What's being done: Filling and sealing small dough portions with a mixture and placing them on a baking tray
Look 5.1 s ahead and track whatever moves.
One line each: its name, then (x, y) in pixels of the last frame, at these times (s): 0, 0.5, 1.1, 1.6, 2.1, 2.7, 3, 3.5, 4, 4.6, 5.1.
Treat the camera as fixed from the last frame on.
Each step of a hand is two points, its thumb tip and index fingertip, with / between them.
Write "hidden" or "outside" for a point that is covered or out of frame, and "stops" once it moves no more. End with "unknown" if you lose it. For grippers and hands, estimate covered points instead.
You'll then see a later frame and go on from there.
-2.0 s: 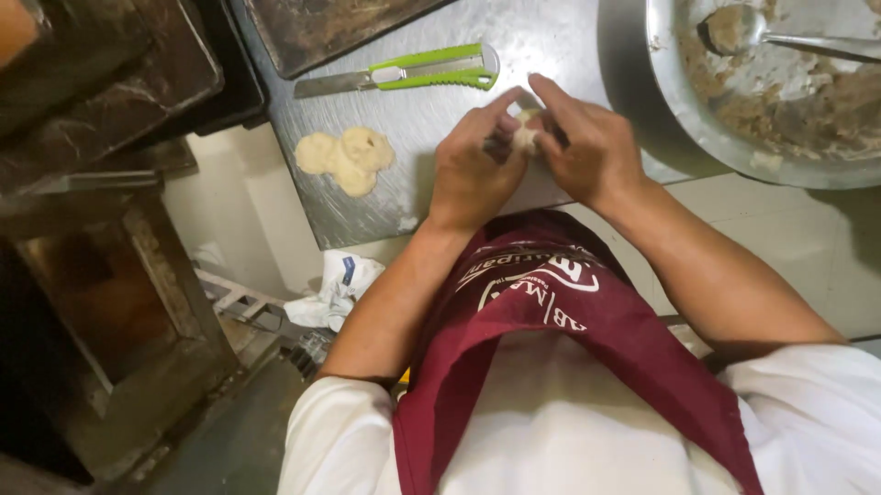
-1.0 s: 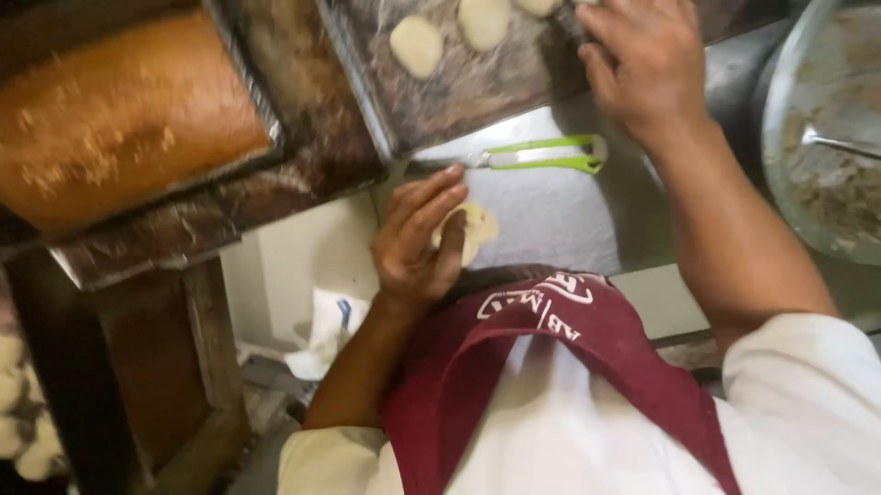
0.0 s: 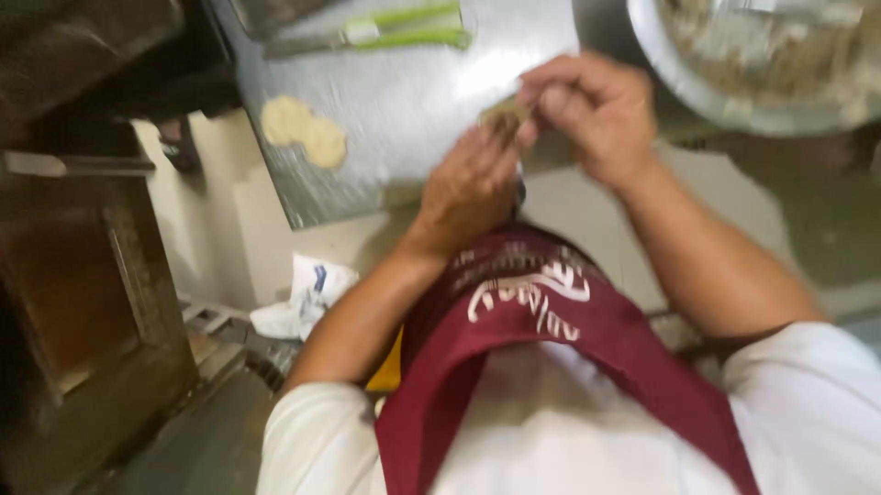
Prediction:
large metal mixing bowl: (771, 34) (771, 34) outside outside outside (736, 6) (754, 7) outside (776, 8) stops
metal spoon: (771, 8) (771, 8) (723, 22) (793, 19) (723, 72) (807, 29) (665, 88) (677, 72) (734, 73) (668, 123) (724, 106)
small dough portion: (507, 115) (536, 130) (535, 147) (535, 147) (535, 147) (535, 147) (535, 147) (535, 147) (527, 149) (512, 111) (537, 106)
left hand: (508, 156)/(525, 123) (519, 161)/(534, 135) outside outside outside outside (642, 29)/(613, 47) outside/(584, 4) (517, 154)/(504, 117) (497, 113)/(488, 95) (522, 116)/(534, 90)
right hand: (536, 83)/(522, 75) (668, 83)/(615, 94) (808, 45)/(792, 59) (836, 28)/(816, 34) (726, 143)/(717, 82) (823, 120)/(821, 119) (690, 163)/(665, 106) (728, 131)/(697, 95) (769, 131)/(763, 89) (678, 185)/(684, 154) (745, 176)/(754, 139)

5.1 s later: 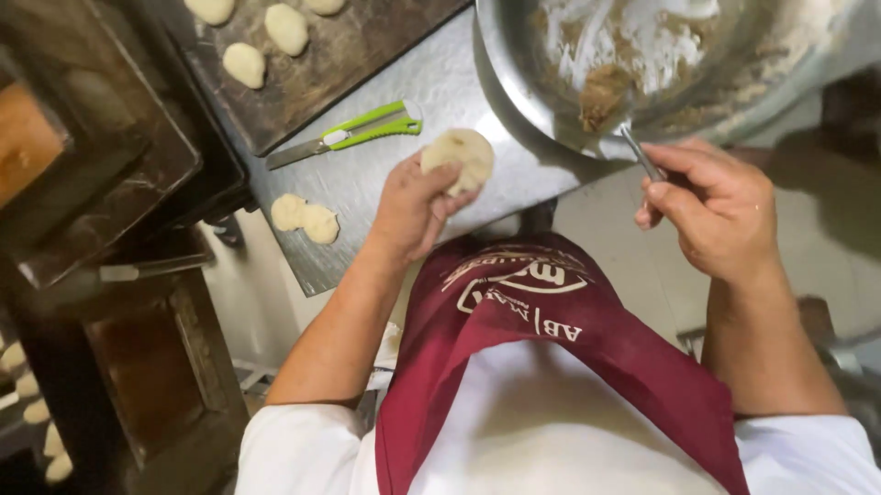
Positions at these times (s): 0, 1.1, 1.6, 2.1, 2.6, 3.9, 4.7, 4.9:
metal spoon: (624, 129) (664, 107) (636, 82) stops
small dough portion: (458, 161) (515, 147) (491, 173) (403, 178) (431, 175) outside outside outside
dark flat baking tray: (303, 55) (303, 55) (303, 55) (303, 55) (303, 55) (303, 55) (303, 55) outside
left hand: (453, 169)/(466, 146) (490, 183)/(518, 121) (475, 198)/(505, 125) (413, 212)/(406, 105) (444, 178)/(441, 181) (231, 228)/(229, 217) (268, 207)/(267, 199) (280, 172)/(278, 153)
right hand: (647, 184)/(644, 153) (706, 142)/(693, 128) (523, 147)/(523, 151) (456, 173)/(439, 146) (460, 172)/(446, 168) outside outside outside

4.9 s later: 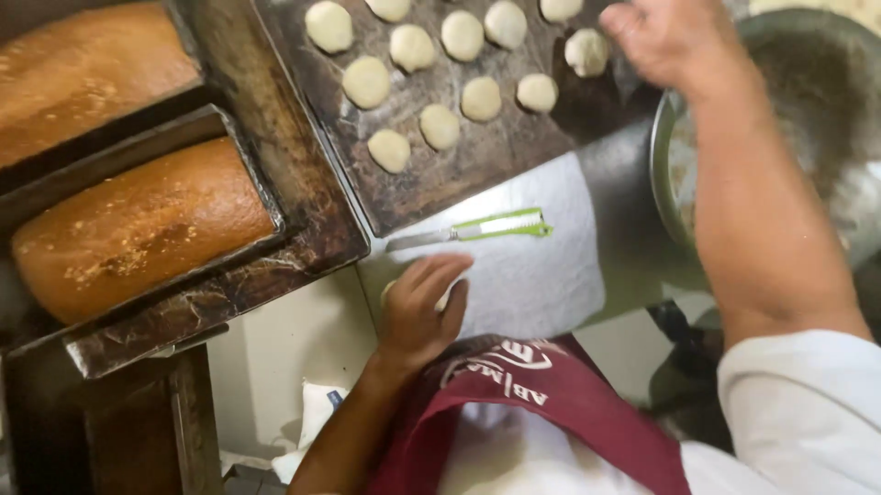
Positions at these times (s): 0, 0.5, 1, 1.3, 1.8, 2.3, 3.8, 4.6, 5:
small dough portion: (586, 52) (586, 52) (586, 52) (586, 52) (586, 52) (586, 52) (586, 52) (586, 52) (630, 76)
dark flat baking tray: (461, 76) (447, 75) (507, 91) stops
left hand: (464, 273)/(469, 256) (499, 177)/(481, 138) (531, 211)/(492, 180) (527, 103)/(506, 60) (550, 13)/outside (480, 26)/outside (493, 76)/(448, 47) (602, 153)/(583, 104) (570, 148)/(546, 98)
right hand: (601, 17)/(628, 13) outside/(586, 1) (658, 33)/(636, 29) outside (591, 4)/outside (545, 38)/outside (612, 81)/(585, 32) (646, 143)/(602, 98) (644, 107)/(607, 88)

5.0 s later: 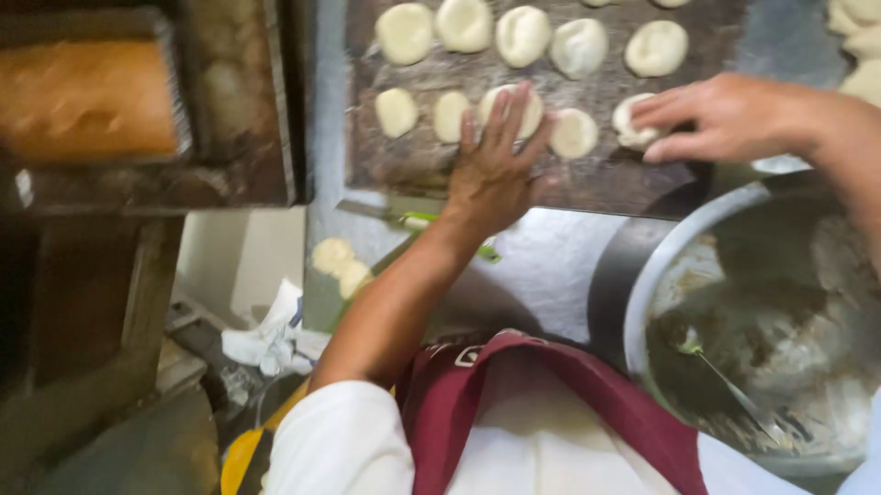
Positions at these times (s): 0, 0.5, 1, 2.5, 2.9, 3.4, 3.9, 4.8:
green utility knife: (417, 221) (417, 221) (402, 242) (602, 331) (445, 271) (408, 225) (446, 217) (509, 222)
small dough portion: (636, 121) (632, 144) (627, 168) stops
left hand: (556, 170)/(549, 107) (501, 166)/(475, 102) (451, 157)/(417, 100) (588, 236)/(598, 167) (395, 239)/(378, 198) (407, 221)/(385, 181) (441, 220)/(439, 176) (493, 213)/(497, 167)
right hand: (652, 161)/(631, 124) (525, 131)/(524, 113) (443, 243)/(443, 223) (581, 326)/(656, 292) (477, 294)/(464, 221) (456, 273)/(429, 209) (484, 273)/(470, 207) (531, 271)/(527, 198)

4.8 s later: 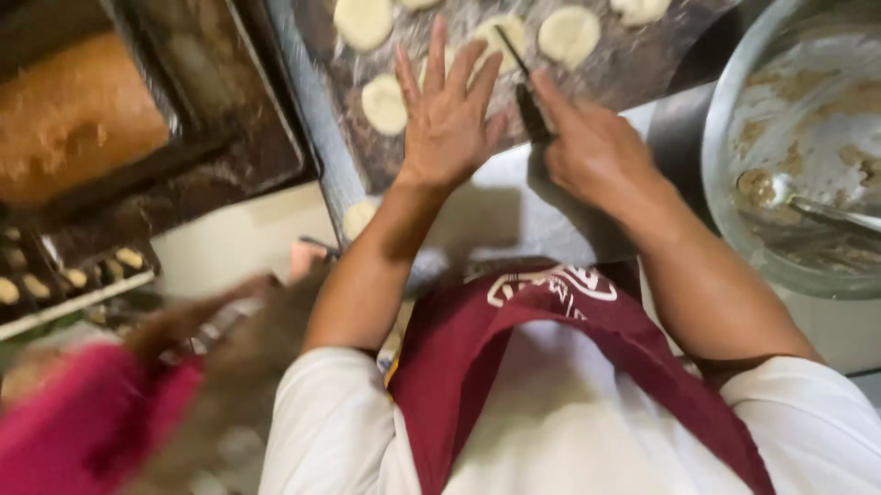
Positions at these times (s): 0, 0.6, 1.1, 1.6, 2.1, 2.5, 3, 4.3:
green utility knife: (533, 85) (607, 102) (644, 28) (657, 44) (634, 108) (391, 35) (396, 16) outside
left hand: (509, 105)/(496, 49) (563, 97)/(556, 45) (601, 56)/(615, 3) (622, 42)/outside (584, 32)/outside (407, 68)/(361, 25) (410, 48)/(366, 6) (497, 9)/outside
right hand: (570, 146)/(541, 70) (621, 156)/(608, 81) (633, 130)/(658, 34) (639, 140)/(665, 53) (628, 163)/(648, 77) (450, 99)/(403, 34) (450, 74)/(413, 18) (560, 53)/outside

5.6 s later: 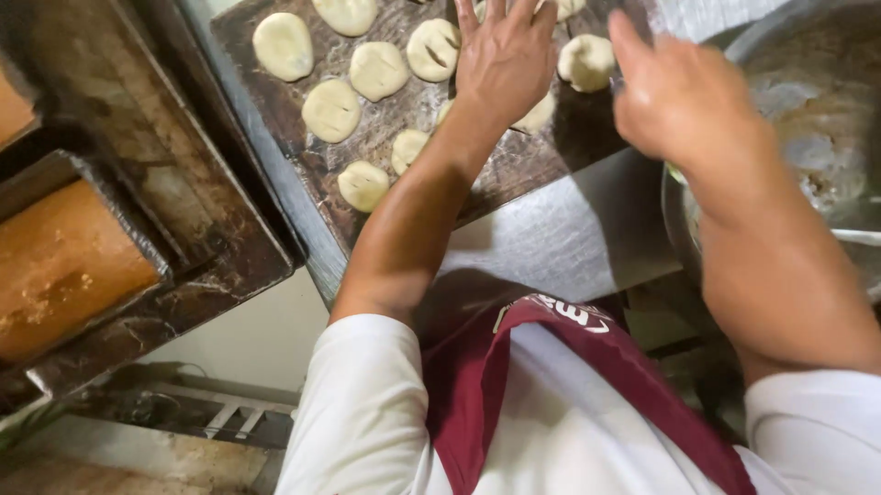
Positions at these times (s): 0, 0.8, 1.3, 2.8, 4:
green utility knife: hidden (308, 61) (314, 54) outside hidden
left hand: (552, 44)/(552, 14) (352, 95)/(285, 69) (353, 80)/(299, 48) (462, 6)/outside outside
right hand: (638, 103)/(619, 26) (391, 110)/(328, 59) (386, 83)/(336, 49) (578, 24)/outside outside

